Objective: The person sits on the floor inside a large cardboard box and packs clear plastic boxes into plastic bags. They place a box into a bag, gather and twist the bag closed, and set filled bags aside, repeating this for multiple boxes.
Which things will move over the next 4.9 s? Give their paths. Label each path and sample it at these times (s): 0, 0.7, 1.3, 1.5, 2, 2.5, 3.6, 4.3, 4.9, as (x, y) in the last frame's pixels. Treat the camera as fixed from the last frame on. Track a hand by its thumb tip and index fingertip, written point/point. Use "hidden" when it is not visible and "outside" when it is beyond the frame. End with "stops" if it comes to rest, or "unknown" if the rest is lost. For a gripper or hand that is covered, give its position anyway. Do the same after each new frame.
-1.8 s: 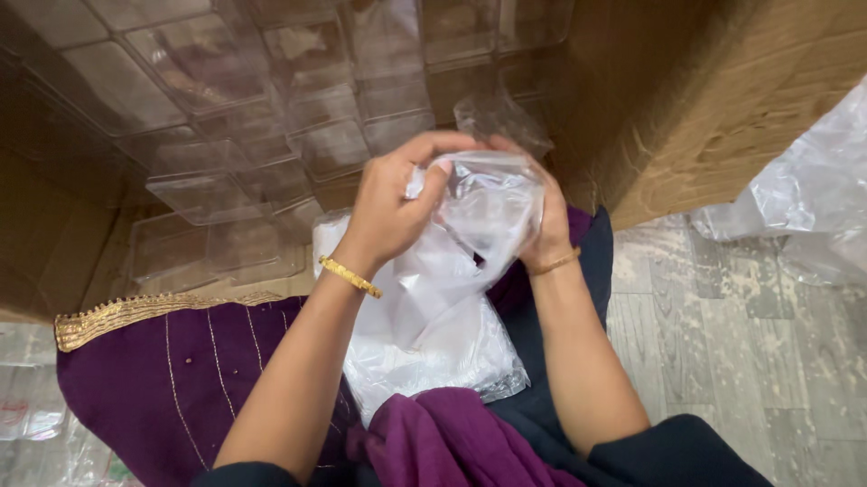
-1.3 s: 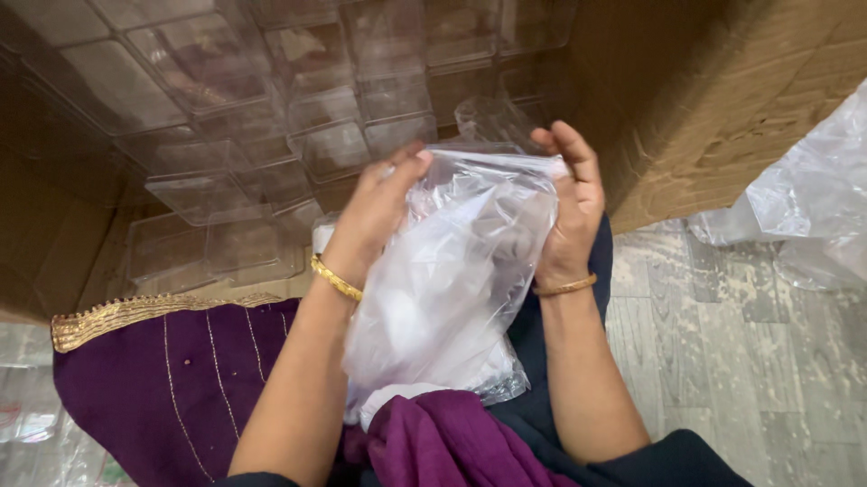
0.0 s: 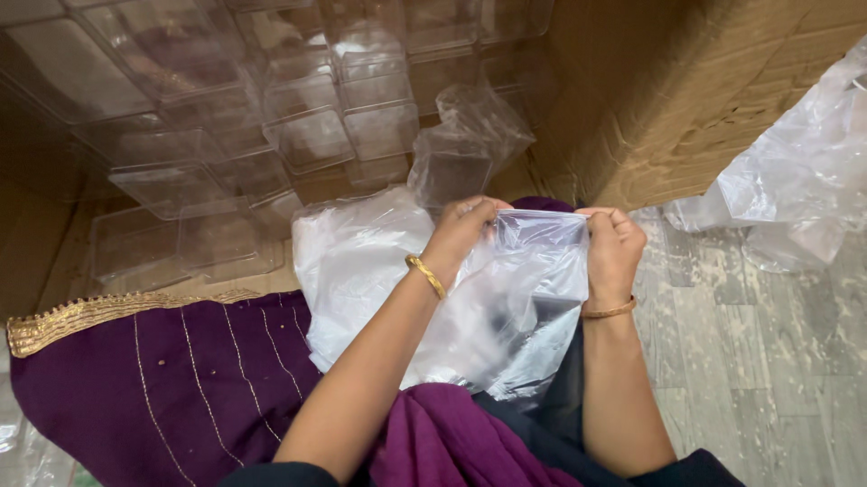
bunch of clear plastic bags: (386, 264) (375, 265) (381, 275) (365, 242) (380, 241) (450, 253) (439, 190) (463, 179) (469, 176)
clear plastic box: (539, 250) (546, 263) (549, 217) (555, 238) (571, 233) (579, 222) hidden hidden hidden
clear plastic bag: (535, 291) (549, 304) (537, 264) (550, 278) (581, 257) (566, 200) hidden hidden hidden
left hand: (492, 209)/(510, 213) (497, 235)/(500, 243) (483, 167)/(468, 165) (489, 199)/(475, 196) (516, 211)/(504, 206) (548, 105)/(532, 97) (463, 101)/(466, 92) (494, 97)/(505, 106) (488, 85)/(475, 82)
right hand: (593, 216)/(578, 213) (595, 248)/(584, 241) (609, 190)/(606, 178) (592, 220)/(601, 217) (604, 230)/(595, 216) (590, 188)/(552, 183) (497, 127)/(495, 123) (564, 94)/(557, 88) (554, 73)/(555, 68)

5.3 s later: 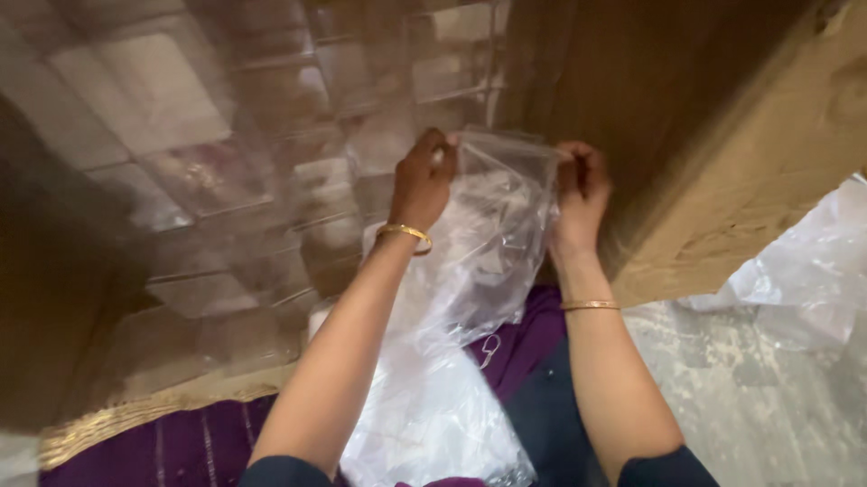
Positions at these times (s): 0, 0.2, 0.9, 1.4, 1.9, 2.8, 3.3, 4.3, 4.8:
bunch of clear plastic bags: (467, 250) (438, 273) (80, 427) (150, 389) (210, 387) (217, 403) (222, 398) (233, 390) (235, 396)
clear plastic box: hidden hidden (341, 291) (315, 289) (259, 306) (246, 321) (237, 315) (269, 330) (266, 333)
left hand: (454, 143)/(450, 151) (401, 157)/(408, 148) (61, 361)/(59, 353) (216, 307)/(260, 295) (161, 307)/(264, 292) (185, 314)/(274, 314) (191, 311)/(276, 308) (231, 316)/(280, 305) (227, 318)/(284, 302)
right hand: (564, 160)/(558, 154) (520, 170)/(506, 160) (348, 279)/(365, 246) (345, 269)/(346, 234) (339, 283)/(367, 253) (273, 322)/(283, 295) (252, 369)/(263, 287) (273, 407)/(251, 289) (265, 416)/(249, 298)

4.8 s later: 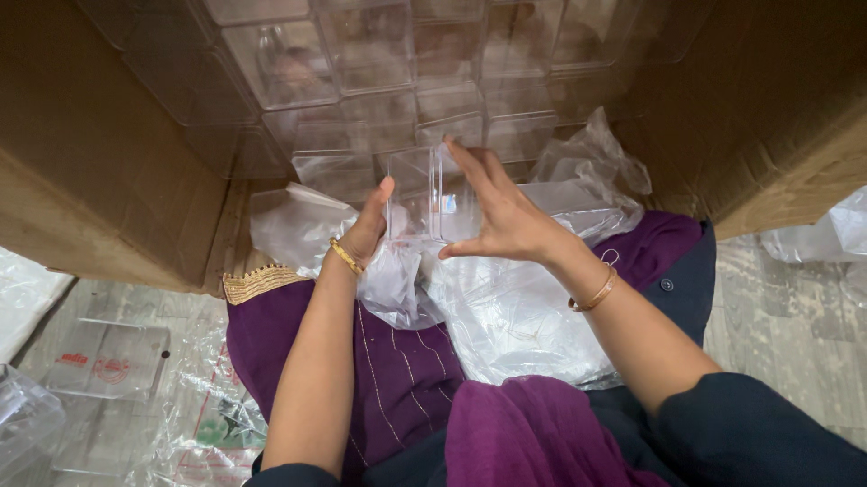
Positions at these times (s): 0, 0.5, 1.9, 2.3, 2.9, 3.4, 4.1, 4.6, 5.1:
bunch of clear plastic bags: (373, 264) (377, 261) (346, 251) (346, 250) (346, 251) (338, 248) (398, 258) (439, 250) (452, 249)
clear plastic box: (427, 196) (431, 190) (454, 185) (472, 190) (466, 164) (454, 197) (477, 174) (500, 170) (500, 170)
left hand: (384, 182)/(415, 186) (385, 180)/(419, 193) (435, 210)/(429, 211) (449, 223)/(440, 216) (441, 216)/(422, 181) (438, 218)/(418, 183) (432, 189)/(439, 188) (431, 167)/(436, 163) (450, 188)/(444, 203)
right hand: (443, 262)/(448, 142) (454, 260)/(457, 140) (460, 244)/(470, 144) (505, 144)/(488, 148) (490, 165)/(484, 121) (466, 211)/(470, 164) (485, 183)/(512, 127) (522, 239)/(519, 243) (508, 175)/(491, 171)

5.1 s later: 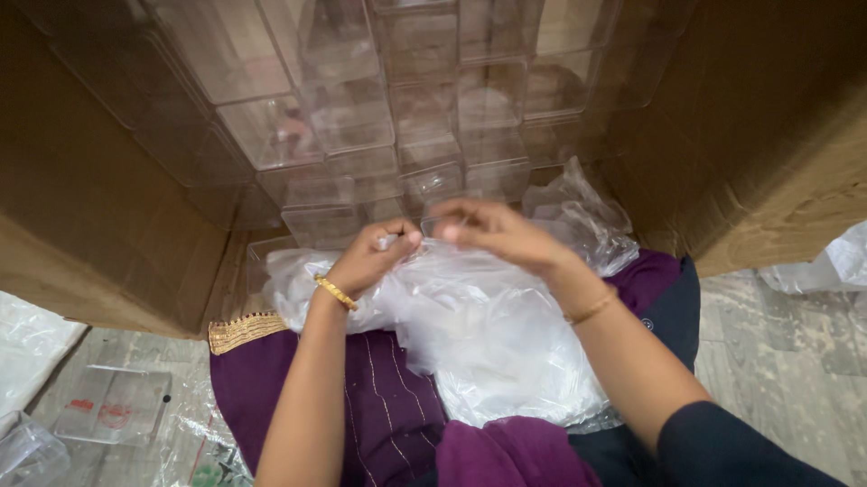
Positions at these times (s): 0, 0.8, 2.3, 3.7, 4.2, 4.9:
bunch of clear plastic bags: (420, 298) (431, 272) (502, 256) (494, 269) (491, 243) (497, 260)
clear plastic box: (454, 223) (464, 224) (583, 241) (633, 253) stops
clear plastic bag: hidden (468, 238) (602, 220) (657, 210) stops
clear plastic box: hidden hidden hidden (499, 162) (516, 181) (532, 211)
clear plastic bag: hidden hidden hidden (508, 228) (515, 210) (528, 204)
left hand: (415, 241)/(412, 254) (425, 218)/(420, 206) (499, 145)/(520, 158) (448, 182)/(441, 162) (470, 177)/(485, 154) (505, 128)/(509, 138)
right hand: (464, 229)/(452, 224) (506, 205)/(493, 186) (656, 195)/(667, 188) (538, 157)/(525, 145) (558, 174)/(545, 154) (560, 160)/(532, 157)

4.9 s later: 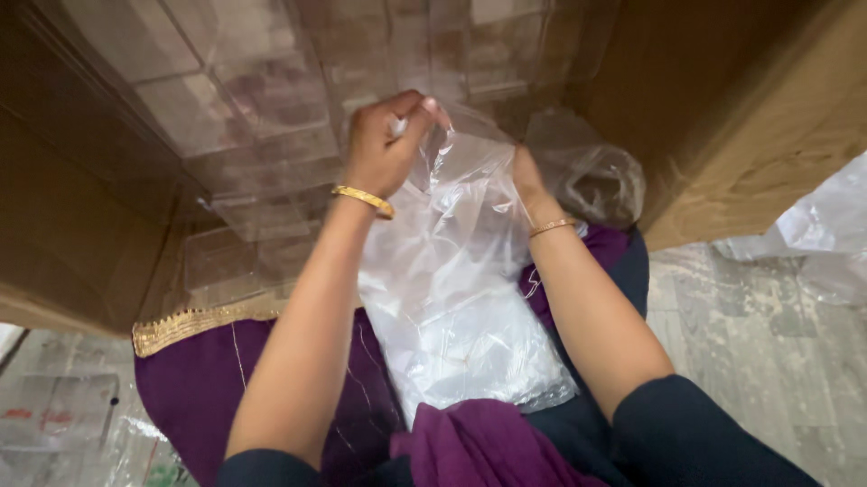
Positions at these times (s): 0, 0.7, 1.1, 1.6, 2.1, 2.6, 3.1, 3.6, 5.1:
bunch of clear plastic bags: (427, 243) (324, 235) (359, 262) (359, 253) (355, 258) (417, 300) (426, 338) (423, 345) (398, 320)
clear plastic box: (477, 189) (431, 322) (553, 166) (568, 161) (569, 187) stops
clear plastic bag: (467, 183) (422, 314) (564, 167) (582, 160) (586, 180) stops
clear plastic box: hidden hidden (392, 164) (398, 164) (413, 167) (472, 197) (462, 225) (467, 236) (439, 215)
left hand: (423, 103)/(432, 114) (438, 159)/(426, 162) (383, 183)/(356, 128) (377, 180)/(371, 134) (407, 184)/(380, 132) (450, 193)/(435, 195) (428, 214)/(437, 173) (434, 225)/(449, 184) (423, 260)/(395, 195)
right hand: (501, 135)/(474, 132) (468, 227)/(409, 224) (639, 158)/(619, 147) (649, 181)/(655, 159) (571, 200)/(640, 144) (465, 266)/(514, 148) (475, 321)/(533, 156) (466, 336)/(512, 175) (466, 262)/(481, 154)

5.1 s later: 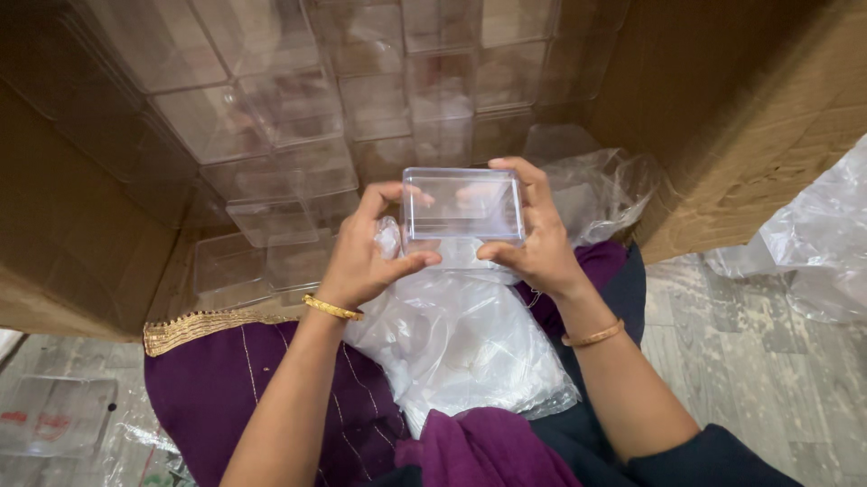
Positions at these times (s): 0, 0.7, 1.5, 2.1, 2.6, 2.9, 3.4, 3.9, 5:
bunch of clear plastic bags: (413, 318) (360, 286) (361, 284) (383, 295) (425, 263) (421, 269) (396, 265) (376, 296) (327, 258)
clear plastic box: (461, 214) (370, 179) (384, 169) (384, 169) (384, 169) (429, 174) (446, 184) (345, 284) (447, 213)
clear plastic bag: hidden hidden hidden (383, 247) (431, 205) (456, 202) (489, 171) (363, 264) (461, 208)
left hand: (438, 260)/(412, 200) (294, 209)/(307, 192) (325, 206)/(334, 194) (338, 216)/(359, 225) (388, 153)/(380, 145) (389, 156)/(381, 153) (400, 146)/(406, 140) (341, 167)/(346, 157) (267, 231)/(290, 196)
right hand: (481, 261)/(495, 164) (392, 175)/(400, 133) (355, 207)/(352, 199) (404, 193)/(398, 203) (470, 139)/(452, 124) (460, 155)/(446, 129) (472, 143)/(438, 130) (409, 187)/(398, 196) (346, 211)/(340, 196)

